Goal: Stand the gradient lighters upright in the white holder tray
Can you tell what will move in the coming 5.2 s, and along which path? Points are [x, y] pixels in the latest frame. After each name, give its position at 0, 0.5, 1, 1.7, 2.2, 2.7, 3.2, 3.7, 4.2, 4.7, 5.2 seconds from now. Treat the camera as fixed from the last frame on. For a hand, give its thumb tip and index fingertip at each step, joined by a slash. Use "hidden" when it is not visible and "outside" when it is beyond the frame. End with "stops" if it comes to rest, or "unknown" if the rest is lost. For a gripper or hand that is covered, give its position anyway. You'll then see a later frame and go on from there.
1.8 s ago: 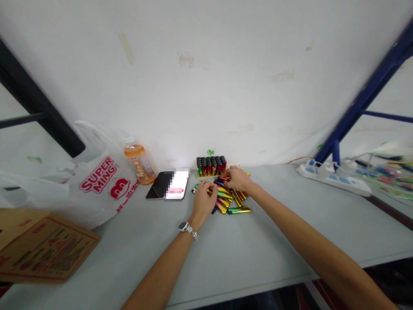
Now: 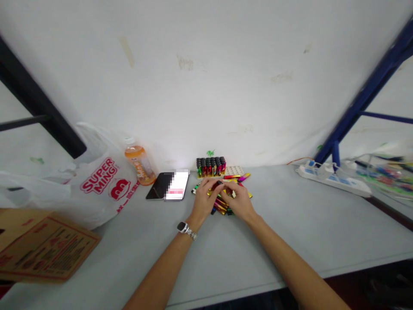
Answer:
red-gold gradient lighter: [218, 183] [215, 191] [214, 190] [213, 191] [214, 191] [215, 193] [224, 180] [224, 170] stops
left hand: [221, 185]/[223, 182] [215, 177]/[219, 195] [214, 179]/[216, 195] [211, 177]/[216, 197] [214, 183]/[215, 196] [211, 178]/[218, 194] [209, 181]/[218, 184] [209, 182]/[219, 190] stops
right hand: [221, 190]/[217, 185] [226, 188]/[225, 194] [223, 190]/[224, 197] [223, 190]/[223, 197] [223, 190]/[223, 198] [221, 191]/[220, 190] [230, 176]/[231, 175] [227, 170]/[225, 168] [229, 167]/[224, 166] [229, 176]/[224, 162] [234, 178]/[232, 176]

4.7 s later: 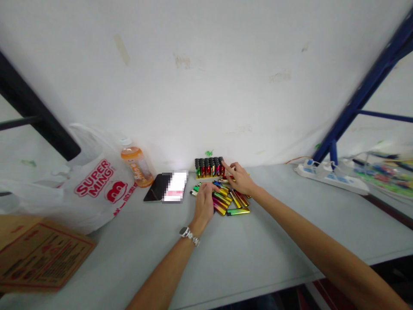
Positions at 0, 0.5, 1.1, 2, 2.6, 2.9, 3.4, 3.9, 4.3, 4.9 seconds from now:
red-gold gradient lighter: [229, 178] [229, 178] [228, 182] [214, 192] [213, 193] [213, 195] [213, 196] [218, 196] [235, 182] [236, 161]
left hand: [209, 183]/[218, 192] [210, 184]/[219, 192] [210, 182]/[217, 179] [214, 181]/[217, 194] [213, 182]/[215, 182] [210, 181]/[216, 184] [213, 186]/[218, 182] [213, 182]/[220, 184] [223, 183]/[228, 183] [231, 190]/[231, 192]
right hand: [229, 176]/[223, 163] [233, 179]/[231, 176] [223, 187]/[223, 185] [226, 190]/[227, 198] [219, 189]/[220, 196] [219, 191]/[219, 199] [218, 193]/[219, 200] [216, 193]/[215, 190] [230, 183]/[230, 183] [231, 161]/[230, 160]

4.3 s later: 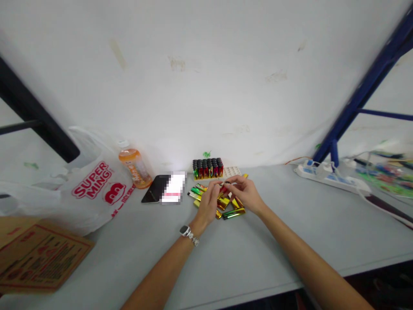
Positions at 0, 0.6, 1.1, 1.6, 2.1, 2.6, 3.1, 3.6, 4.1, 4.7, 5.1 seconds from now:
red-gold gradient lighter: [222, 185] [226, 164] [225, 163] [215, 165] stops
gold gradient lighter: hidden hidden hidden hidden hidden hidden [225, 182] [220, 178] [209, 185] [210, 192] [211, 193]
white lighter holder tray: [216, 174] [216, 174] [216, 174] [216, 174] [216, 174] [207, 175] stops
left hand: [218, 185]/[224, 185] [228, 191]/[228, 194] [227, 193]/[227, 197] [227, 193]/[226, 197] [227, 194]/[226, 197] [227, 195]/[226, 198] [213, 186]/[215, 188] [210, 180]/[211, 179] [213, 184]/[213, 187] [217, 187]/[213, 199] [216, 187]/[212, 199]
right hand: [225, 185]/[226, 184] [228, 163]/[227, 161] [224, 160]/[222, 156] [231, 170]/[231, 154] [229, 180]/[235, 164] [224, 180]/[227, 169] [225, 185]/[225, 184] [219, 183]/[223, 183] [221, 189]/[219, 190] stops

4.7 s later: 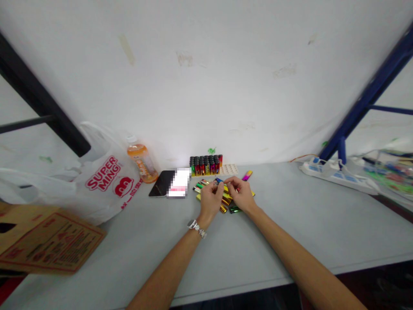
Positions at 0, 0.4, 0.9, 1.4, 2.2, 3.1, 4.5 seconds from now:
gold gradient lighter: [216, 187] [217, 187] [216, 188] [216, 187] [219, 191] [225, 166] [221, 164]
left hand: [223, 182]/[219, 193] [222, 182]/[218, 193] [223, 181]/[219, 195] [221, 182]/[218, 194] [213, 180]/[219, 197] [216, 177]/[218, 181] [209, 178]/[211, 181]
right hand: [227, 184]/[224, 185] [228, 185]/[223, 185] [227, 185]/[224, 186] [227, 186]/[223, 186] [220, 193]/[217, 189] [226, 162]/[227, 162] [227, 172]/[222, 164]

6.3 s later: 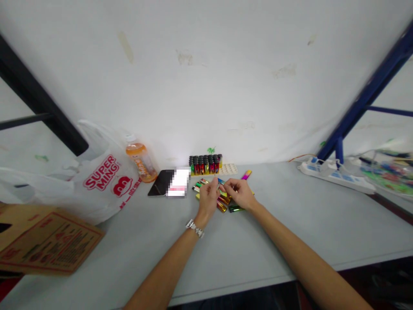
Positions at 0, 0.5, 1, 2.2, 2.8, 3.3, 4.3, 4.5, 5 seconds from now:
green-gold gradient lighter: [214, 187] [214, 188] [214, 188] [218, 186] [223, 165] stops
right hand: [223, 187]/[225, 193] [224, 187]/[225, 193] [223, 187]/[225, 193] [219, 187]/[218, 184] [226, 162]/[225, 160] [222, 162]/[219, 158] [222, 183]/[224, 181] [220, 181]/[225, 180] [217, 187]/[218, 190]

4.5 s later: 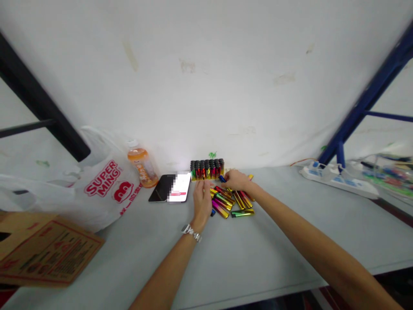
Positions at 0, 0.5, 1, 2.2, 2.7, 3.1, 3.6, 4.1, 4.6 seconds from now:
blue-gold gradient lighter: [224, 179] [221, 186] [220, 192] [218, 194] [218, 194] [221, 196] [228, 171] [225, 168] [224, 169]
left hand: [206, 181]/[213, 185] [218, 181]/[219, 183] [215, 179]/[221, 195] [215, 185]/[219, 199] [214, 183]/[218, 197] unknown
right hand: [222, 185]/[226, 185] [219, 192]/[220, 195] [226, 186]/[228, 198] [225, 186]/[226, 198] [225, 189]/[225, 197] [220, 194]/[219, 191] [228, 169]/[228, 166] [226, 167]/[222, 164] [223, 166]/[225, 164]

